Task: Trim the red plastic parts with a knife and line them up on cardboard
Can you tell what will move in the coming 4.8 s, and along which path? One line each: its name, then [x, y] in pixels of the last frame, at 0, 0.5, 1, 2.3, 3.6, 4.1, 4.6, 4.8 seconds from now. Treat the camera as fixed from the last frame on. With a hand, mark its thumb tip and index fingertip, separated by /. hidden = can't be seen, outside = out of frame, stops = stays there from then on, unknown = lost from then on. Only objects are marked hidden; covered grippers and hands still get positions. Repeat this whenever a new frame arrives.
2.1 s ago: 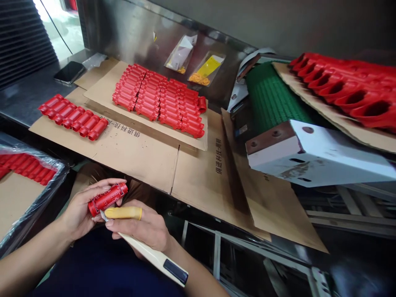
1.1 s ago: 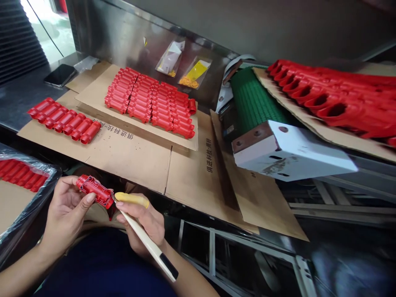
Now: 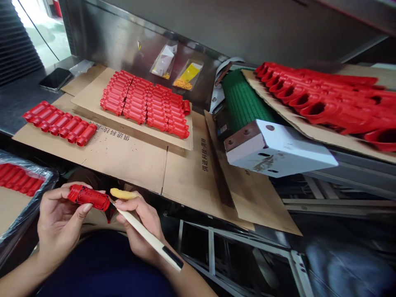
cream utility knife: [148, 236] [154, 208] [149, 238] [150, 234] [144, 237] [160, 247] [145, 196] [143, 201]
red plastic tube part: [90, 197] [97, 197] [92, 194] [93, 194] [91, 195] [92, 193] [100, 212] [97, 200]
left hand: [92, 201]/[74, 197] [94, 196]/[85, 185] [89, 193]/[81, 183] [90, 192]/[83, 182] [87, 195]/[80, 187] [89, 190]/[81, 182] [98, 194]/[108, 190] [92, 209]/[101, 186]
right hand: [118, 215]/[115, 210] [132, 213]/[124, 206] [118, 218]/[113, 211] [118, 213]/[114, 210] [116, 216]/[113, 212] [121, 248]/[112, 243] [119, 193]/[117, 197] [112, 201]/[116, 208]

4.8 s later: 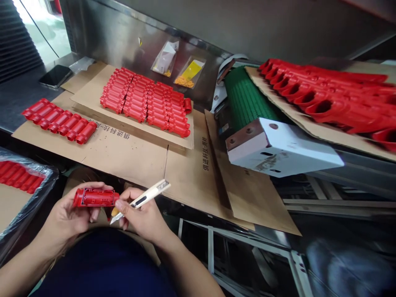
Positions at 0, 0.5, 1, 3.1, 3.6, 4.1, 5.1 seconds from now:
cream utility knife: [142, 200] [144, 238] [143, 234] [145, 199] [161, 215] [182, 234] hidden
red plastic tube part: [97, 198] [87, 195] [89, 196] hidden hidden [115, 193] [99, 195]
left hand: [90, 207]/[101, 185] [93, 197]/[93, 185] [96, 198]/[95, 190] unknown
right hand: [111, 199]/[115, 206] [113, 215]/[107, 205] [112, 213]/[107, 205] [119, 198]/[116, 193] unknown

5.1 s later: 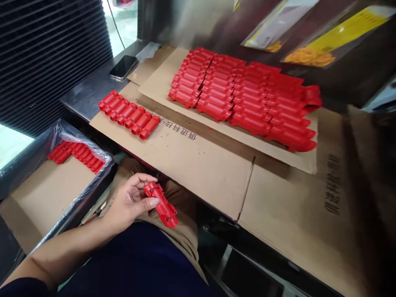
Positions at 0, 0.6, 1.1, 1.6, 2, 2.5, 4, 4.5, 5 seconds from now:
cream utility knife: hidden hidden [234, 286] [228, 279] [226, 271] [232, 274] [236, 247] [244, 281] [223, 283]
red plastic tube part: [161, 204] [160, 204] [166, 215] [166, 215] [166, 212] [165, 213] [161, 217] [162, 216] [162, 213]
left hand: [161, 201]/[156, 182] [157, 200]/[154, 182] [162, 206]/[162, 188] [165, 209]/[160, 190] [166, 209]/[161, 191] [166, 210]/[161, 192] [163, 211]/[164, 190] [162, 207]/[161, 186] [164, 213]/[161, 188]

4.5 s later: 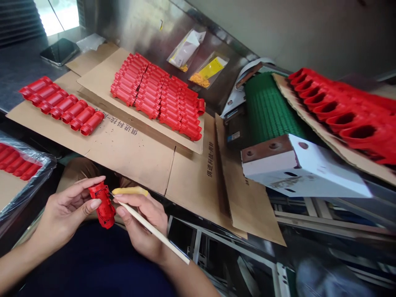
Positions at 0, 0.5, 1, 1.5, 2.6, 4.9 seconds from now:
cream utility knife: [153, 231] [143, 238] [152, 202] [159, 218] [162, 210] [168, 167]
red plastic tube part: [103, 205] [102, 202] [99, 202] [99, 205] [98, 196] [28, 162]
left hand: [102, 196]/[103, 178] [104, 201]/[102, 179] [97, 192]/[99, 176] [97, 191]/[102, 174] [94, 186]/[104, 193] [30, 165]/[56, 158]
right hand: [118, 208]/[114, 199] [113, 209]/[109, 196] [131, 208]/[125, 200] [139, 253]/[135, 248] [126, 188]/[124, 187] [158, 159]/[159, 157]

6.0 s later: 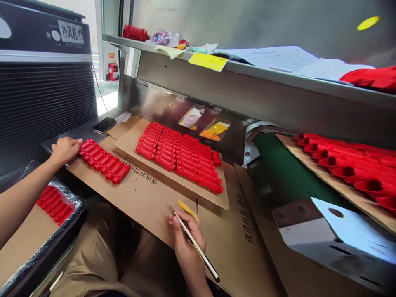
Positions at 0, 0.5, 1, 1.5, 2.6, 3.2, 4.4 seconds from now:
cream utility knife: [196, 245] [199, 246] [174, 257] [170, 282] outside outside outside
red plastic tube part: [145, 153] [146, 155] [128, 243] [127, 243] [113, 241] [113, 240] [111, 236]
right hand: [173, 217]/[172, 212] [178, 218]/[173, 216] [143, 243]/[143, 249] [142, 251]/[142, 266] [129, 292]/[124, 275] [124, 289]/[120, 275] [131, 275]/[130, 256]

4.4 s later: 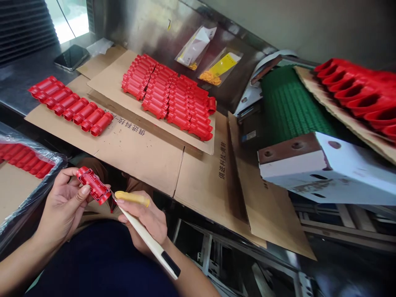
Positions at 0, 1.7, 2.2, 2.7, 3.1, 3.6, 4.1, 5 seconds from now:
cream utility knife: [148, 239] hidden hidden [176, 236] [158, 235] [159, 231] [161, 237] [166, 213]
red plastic tube part: [94, 186] hidden hidden [111, 181] [106, 182] stops

